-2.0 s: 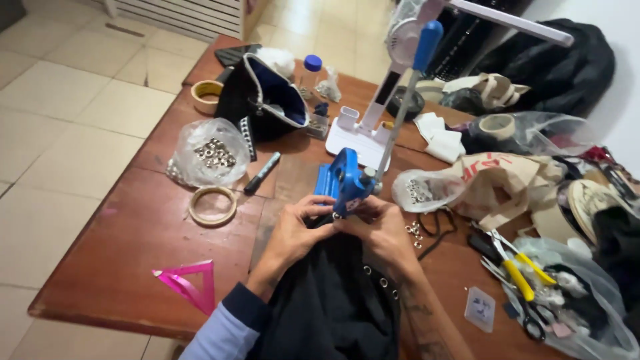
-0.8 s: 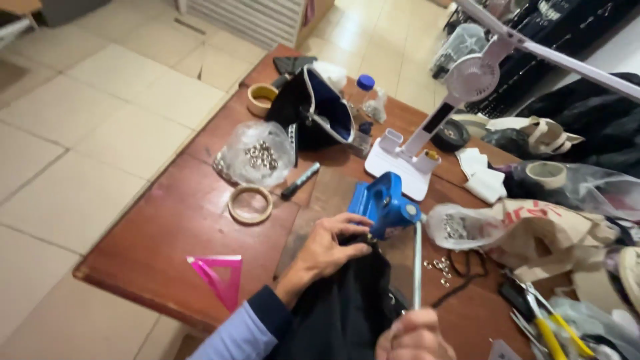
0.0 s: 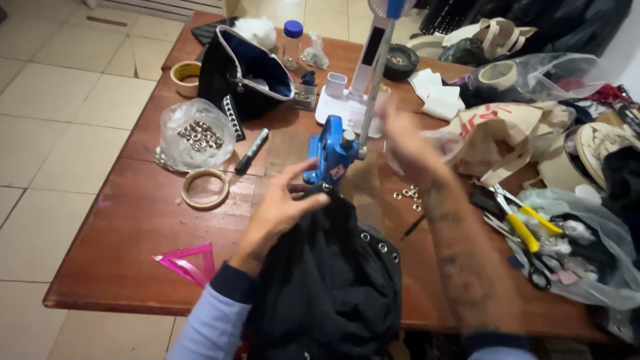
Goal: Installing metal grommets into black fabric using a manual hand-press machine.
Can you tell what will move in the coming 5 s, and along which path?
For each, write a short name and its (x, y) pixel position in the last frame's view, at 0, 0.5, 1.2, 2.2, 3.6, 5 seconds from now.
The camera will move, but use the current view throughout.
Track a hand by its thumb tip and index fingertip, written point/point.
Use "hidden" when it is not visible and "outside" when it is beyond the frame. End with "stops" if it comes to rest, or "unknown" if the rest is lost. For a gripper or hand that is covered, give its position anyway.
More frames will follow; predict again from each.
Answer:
black fabric with grommets: (326, 278) (327, 280) outside (343, 288) (344, 302) (327, 281)
small metal grommet: hidden hidden hidden (421, 203) (329, 186) (329, 186)
left hand: (330, 202)/(318, 159) (315, 192)/(316, 195) (283, 357)/(258, 349) (286, 247)/(288, 230) (346, 257)/(352, 241) (321, 228)/(317, 221)
right hand: (382, 118)/(377, 131) (356, 193)/(354, 194) outside/(597, 354) (418, 210)/(424, 202) (374, 250)/(372, 245) (339, 213)/(340, 226)

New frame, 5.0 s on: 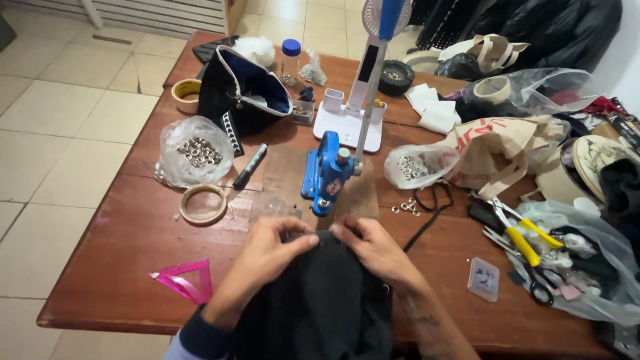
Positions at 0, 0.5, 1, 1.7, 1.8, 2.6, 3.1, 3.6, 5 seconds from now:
black fabric with grommets: (322, 300) (319, 282) (319, 285) (329, 278) (333, 278) (320, 286) (310, 294) (316, 296) (322, 292)
left hand: (315, 245)/(311, 238) (316, 195)/(313, 200) (314, 196)/(322, 178) (326, 213)/(324, 197) (329, 213)/(327, 197) (324, 216)/(319, 199) stops
right hand: (333, 229)/(335, 242) (327, 193)/(328, 197) (327, 188)/(329, 193) (401, 170)/(402, 166) (417, 166)/(417, 160) (417, 161)/(420, 159) (314, 209)/(315, 206) (316, 213)/(320, 205) outside

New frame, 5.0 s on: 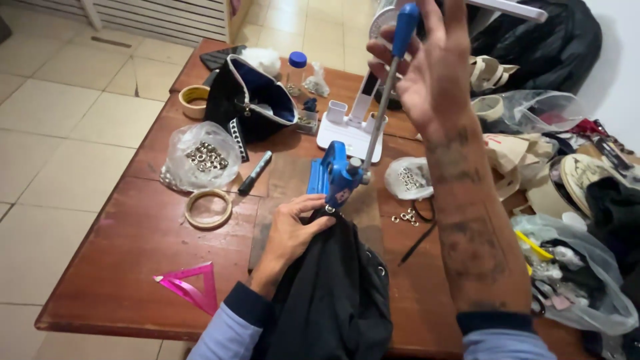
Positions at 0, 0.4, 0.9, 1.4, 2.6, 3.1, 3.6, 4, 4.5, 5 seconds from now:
black fabric with grommets: (328, 292) (325, 287) (315, 292) (325, 295) outside (352, 315) (357, 310) (361, 320) (340, 312) (329, 282)
press lever with blue grip: (387, 86) (388, 225) (368, 250) (391, 89) stops
small metal grommet: hidden hidden hidden hidden hidden (392, 212) (365, 204) (335, 204) (327, 205) hidden
left hand: (330, 221)/(327, 203) (328, 221)/(326, 202) (327, 219)/(325, 203) (329, 221)/(330, 204) (264, 354)/(249, 305) (309, 266)/(302, 267) (315, 269)/(308, 257) (330, 270)/(313, 253) (315, 259)/(315, 252) (312, 199)/(314, 203)
right hand: (455, 1)/outside (422, 266)/(391, 293) (368, 326)/(356, 330) (435, 5)/(392, 16) outside (405, 235)/(403, 228) (374, 215)/(368, 204) (339, 213)/(338, 203) (359, 254)/(355, 258) (340, 200)/(342, 204)

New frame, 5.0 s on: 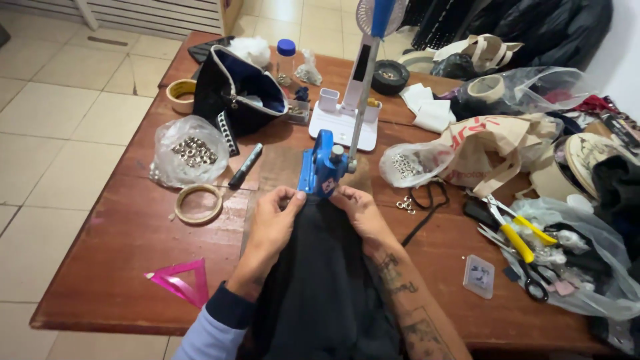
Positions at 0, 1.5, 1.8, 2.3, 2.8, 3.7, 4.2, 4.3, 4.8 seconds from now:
black fabric with grommets: (322, 280) (328, 284) (325, 285) (325, 286) (325, 286) (324, 286) (316, 291) stops
left hand: (303, 194)/(305, 199) (326, 207)/(324, 191) (324, 208)/(322, 192) (324, 209)/(322, 193) (324, 210)/(320, 193) (323, 210)/(319, 194) (321, 216)/(319, 197) stops
right hand: (333, 195)/(335, 199) (408, 178)/(406, 172) (413, 167)/(412, 165) (417, 164)/(418, 162) (417, 169)/(420, 167) (358, 195)/(349, 185) (320, 208)/(317, 204) (319, 210)/(315, 206) (311, 215)/(317, 202)

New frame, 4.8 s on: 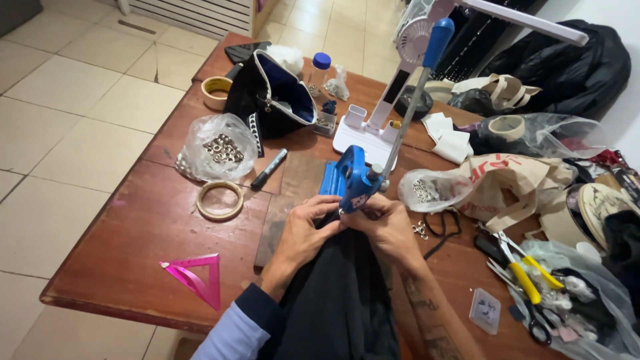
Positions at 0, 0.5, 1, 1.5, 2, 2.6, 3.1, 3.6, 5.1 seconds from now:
black fabric with grommets: (334, 300) (336, 302) (340, 297) (332, 294) (323, 299) (337, 300) (339, 292) (350, 344) (362, 326)
press lever with blue grip: (415, 98) (415, 98) (415, 98) (416, 238) (387, 268) (429, 104) stops
left hand: (348, 226)/(347, 206) (348, 223)/(347, 201) (345, 226)/(345, 202) (341, 225)/(342, 205) (343, 224)/(343, 205) (343, 228)/(340, 192) (321, 205)/(321, 204) (312, 300)/(309, 296) (309, 272)/(311, 268)
right hand: (337, 223)/(344, 211) (341, 221)/(346, 211) (521, 46)/(461, 15) (433, 277)/(411, 315) (369, 325)/(362, 350) (450, 60)/(430, 39) (361, 202)/(359, 205) (433, 288)/(429, 289) (416, 221)/(419, 212)

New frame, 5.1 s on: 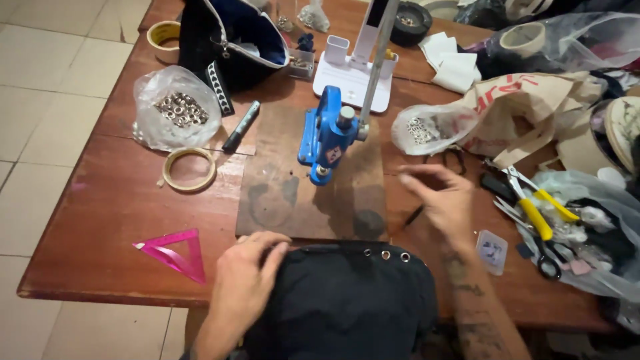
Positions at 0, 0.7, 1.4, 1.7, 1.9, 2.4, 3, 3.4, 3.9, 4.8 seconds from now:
black fabric with grommets: (345, 300) (353, 300) (344, 303) (353, 304) (353, 309) (332, 299) (322, 261) stops
small metal grommet: (403, 173) (321, 169) (320, 173) (317, 174) (317, 174) (317, 174) hidden hidden hidden hidden
left hand: (283, 249)/(287, 243) (316, 264)/(315, 254) (316, 260)/(315, 251) (316, 251)/(311, 243) (323, 262)/(313, 249) (309, 250)/(308, 252) (302, 166)/(302, 174) (315, 176)/(323, 161) (320, 183)/(321, 168) (320, 187)/(322, 169)
right hand: (404, 179)/(407, 168) (323, 177)/(327, 163) (326, 179)/(347, 150) (359, 206)/(359, 179) (357, 263)/(352, 246) (341, 254)/(343, 245) (330, 166)/(333, 165) (327, 169)/(332, 169) (329, 172)/(331, 171) (423, 148)/(419, 141)

